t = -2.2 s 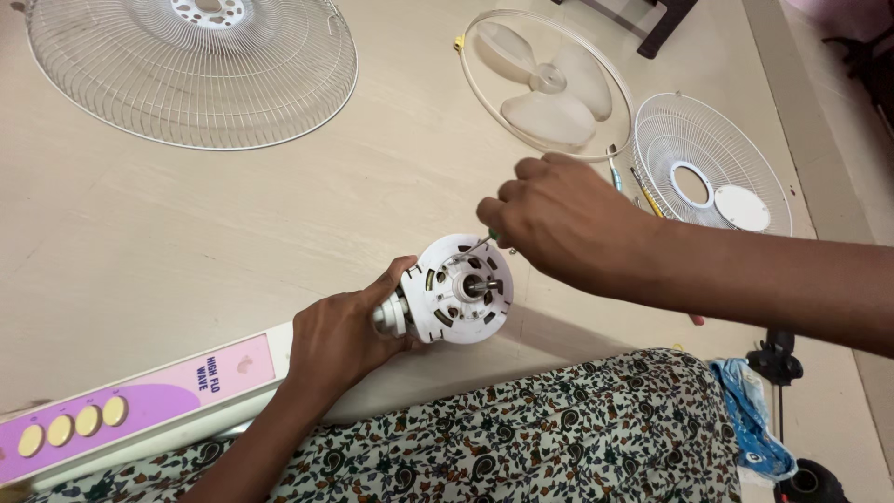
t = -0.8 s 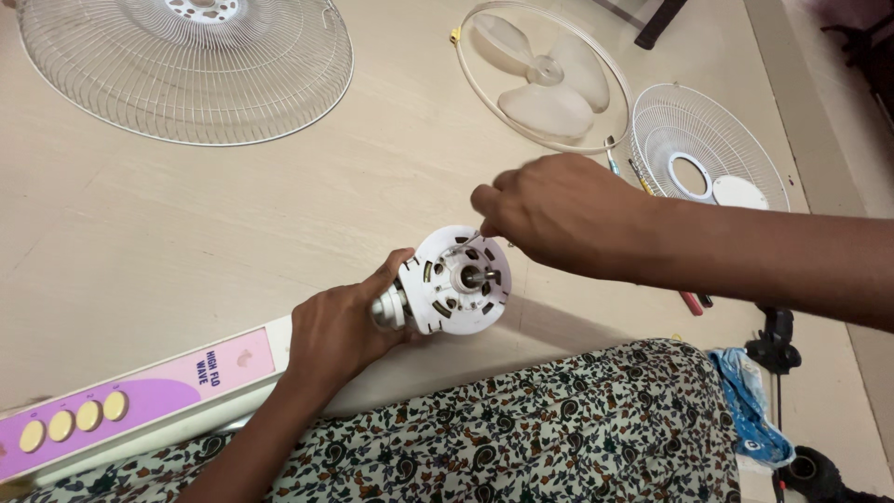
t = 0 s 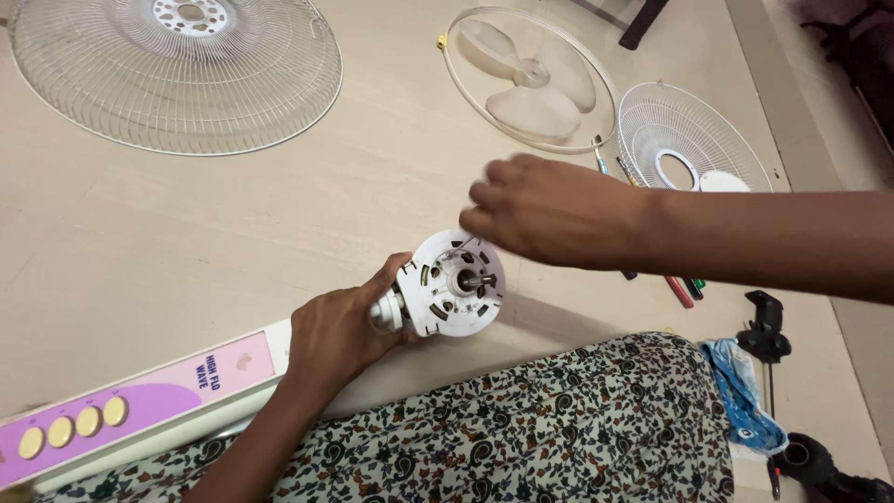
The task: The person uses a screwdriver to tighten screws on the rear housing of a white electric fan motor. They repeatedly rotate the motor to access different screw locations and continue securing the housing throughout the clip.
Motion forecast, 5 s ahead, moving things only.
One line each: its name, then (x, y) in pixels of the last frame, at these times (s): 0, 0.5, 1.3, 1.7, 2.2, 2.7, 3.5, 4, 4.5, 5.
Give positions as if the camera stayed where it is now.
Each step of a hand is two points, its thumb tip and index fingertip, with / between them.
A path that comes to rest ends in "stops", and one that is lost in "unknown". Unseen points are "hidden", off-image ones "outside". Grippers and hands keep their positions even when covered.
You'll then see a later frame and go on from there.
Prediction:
white fan motor with control column: (444, 285) (441, 282) (453, 302) (454, 299) (457, 309) (433, 287) (444, 283) (439, 274) (435, 277) (446, 281)
small green-handled screwdriver: (478, 235) (485, 241) (497, 265) (504, 264) (506, 267) (549, 242) (529, 237) (510, 257) (513, 249) (523, 261)
small metal screw: hidden hidden hidden hidden hidden (503, 251) (503, 251) (477, 269) hidden hidden
left hand: (413, 336)/(408, 250) (415, 336)/(407, 246) (419, 348)/(431, 269) (423, 350)/(430, 263) (418, 351)/(431, 272) (407, 337)/(391, 248) (420, 328)/(401, 241) (415, 327)/(397, 236) (405, 336)/(377, 233) (420, 335)/(395, 237)
right hand: (492, 238)/(488, 217) (499, 253)/(515, 232) (529, 270)/(535, 259) (511, 270)/(525, 267) (522, 269)/(543, 281) (535, 249)/(533, 250) (517, 243)/(517, 242) (495, 267)/(489, 264) (494, 252)/(486, 251) (501, 257)/(494, 256)

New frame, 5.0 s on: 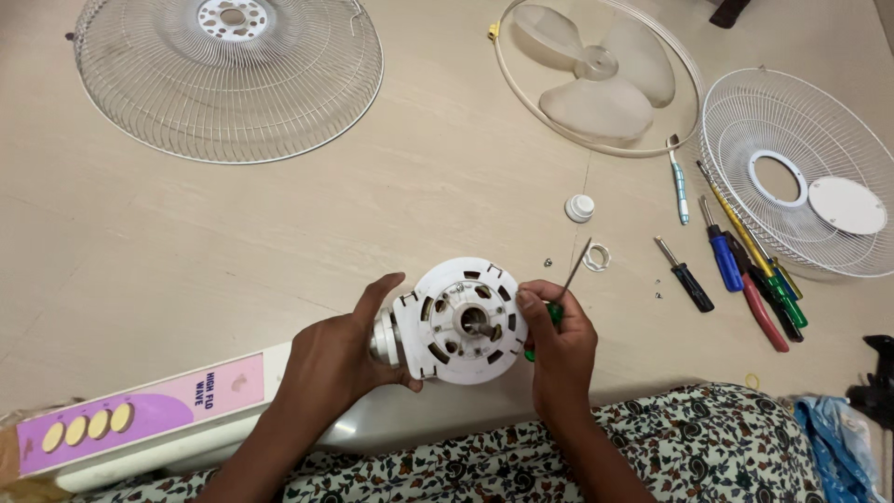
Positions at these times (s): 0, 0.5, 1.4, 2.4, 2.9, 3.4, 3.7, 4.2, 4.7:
small green-handled screwdriver: (559, 300) (547, 257) (528, 264) (533, 270) (531, 266) (562, 291) (465, 364) (458, 348) (447, 347)
left hand: (422, 389)/(400, 270) (421, 400)/(405, 272) (422, 374)/(403, 261) (406, 374)/(403, 276) (412, 371)/(398, 284) stops
right hand: (529, 295)/(523, 292) (529, 255)/(516, 252) (505, 248)/(495, 250) (507, 255)/(498, 256) (504, 253)/(497, 253) (525, 271)/(527, 271) (432, 348)/(444, 338) (431, 330)/(439, 317) (429, 339)/(430, 319)

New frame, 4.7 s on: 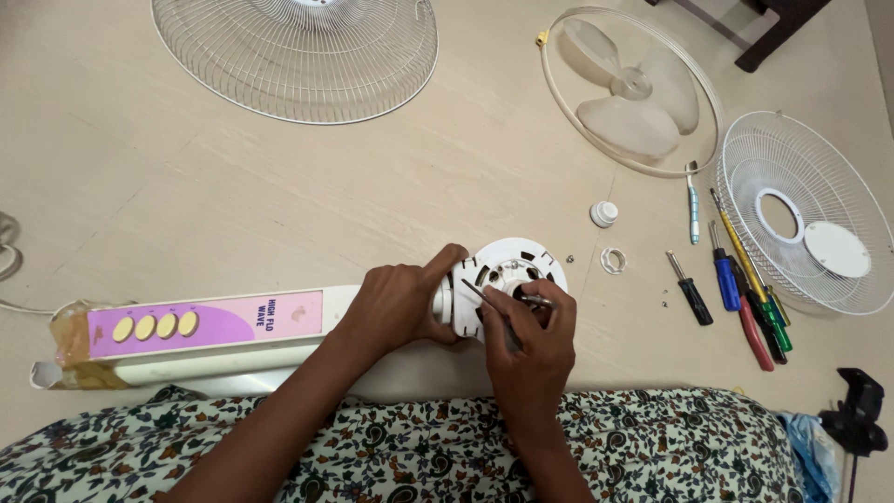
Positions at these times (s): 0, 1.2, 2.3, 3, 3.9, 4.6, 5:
small green-handled screwdriver: (504, 319) (537, 263) (529, 261) (501, 271) (500, 262) (510, 256) (507, 248)
left hand: (458, 339)/(457, 259) (457, 324)/(449, 246) (458, 325)/(453, 244) (459, 320)/(451, 241) stops
right hand: (487, 310)/(493, 292) (553, 271)/(560, 262) (535, 274)/(555, 245) (504, 254)/(495, 232) (524, 239)/(526, 224) (522, 245)/(514, 234) (523, 246)/(512, 227)

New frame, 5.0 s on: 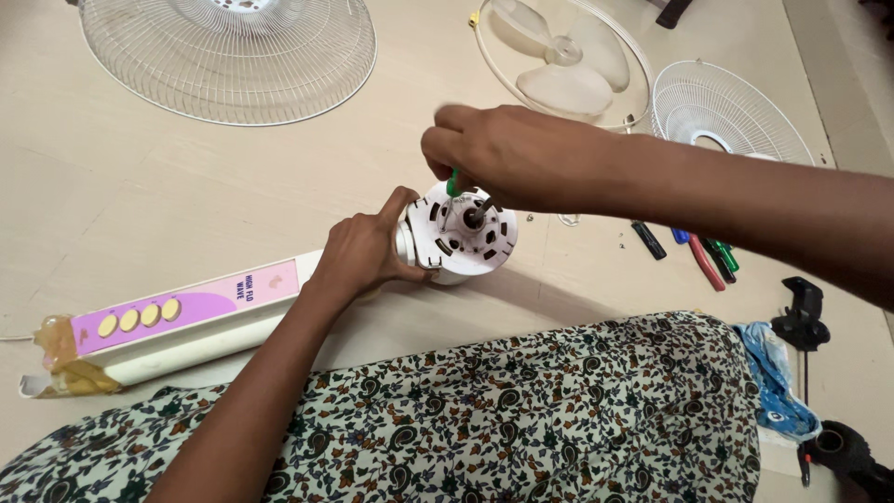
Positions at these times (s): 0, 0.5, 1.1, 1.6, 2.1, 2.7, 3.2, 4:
small green-handled screwdriver: (453, 186) (455, 186) (467, 213) (474, 217) (480, 221) (561, 198) (532, 213) (557, 202)
small metal screw: hidden hidden hidden hidden hidden (526, 221) (527, 217) (535, 202)
right hand: (466, 182)/(454, 166) (462, 167)/(484, 143) (497, 199)/(491, 180) (485, 227)/(499, 205) (481, 232)/(507, 234) (547, 212)/(548, 210) (528, 222)/(522, 213) (542, 212)/(542, 206)

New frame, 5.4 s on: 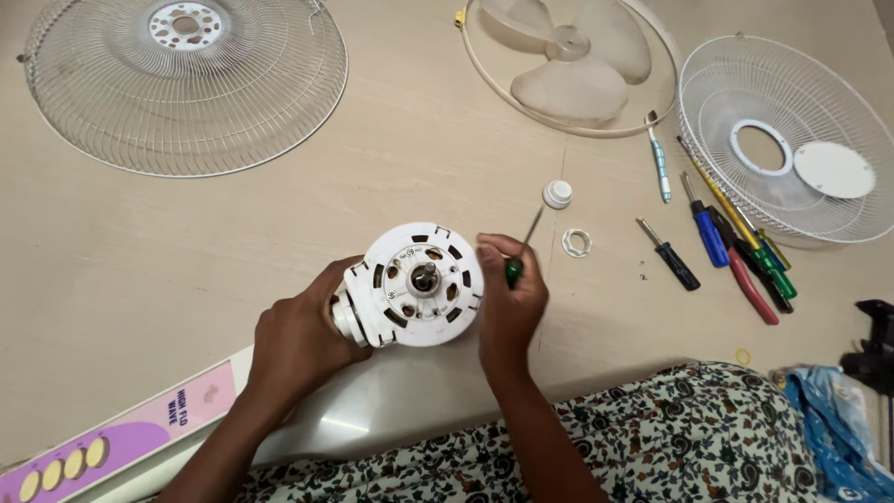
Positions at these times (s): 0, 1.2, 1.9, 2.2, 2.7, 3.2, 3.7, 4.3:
small green-handled screwdriver: (517, 261) (478, 285) (479, 269) (501, 255) (533, 296) (521, 271) (513, 272) (448, 245)
right hand: (493, 249)/(491, 245) (457, 277)/(451, 262) (447, 277)/(451, 267) (474, 276)/(482, 253) (523, 306)/(526, 285) (521, 284)/(514, 267) (519, 277)/(507, 271) (456, 218)/(459, 209)

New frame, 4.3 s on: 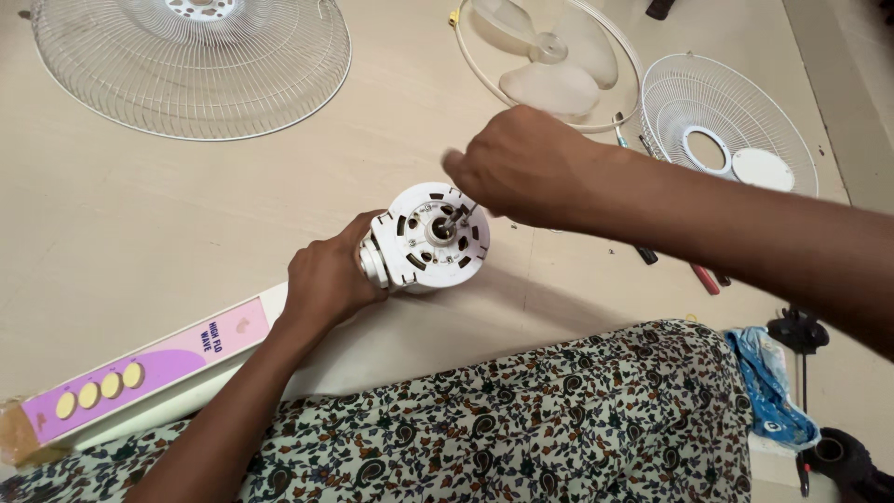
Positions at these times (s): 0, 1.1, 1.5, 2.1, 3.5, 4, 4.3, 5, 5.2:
small green-handled screwdriver: (478, 200) (489, 190) (494, 202) (524, 194) (496, 199) (503, 186) (489, 192) (492, 191) (503, 190)
right hand: (488, 177)/(489, 171) (503, 170)/(491, 161) (498, 201)/(507, 174) (537, 201)/(527, 184) (537, 197)/(514, 184) (513, 195)/(512, 164) (496, 190)/(508, 163) (497, 202)/(509, 177) (509, 204)/(503, 172)

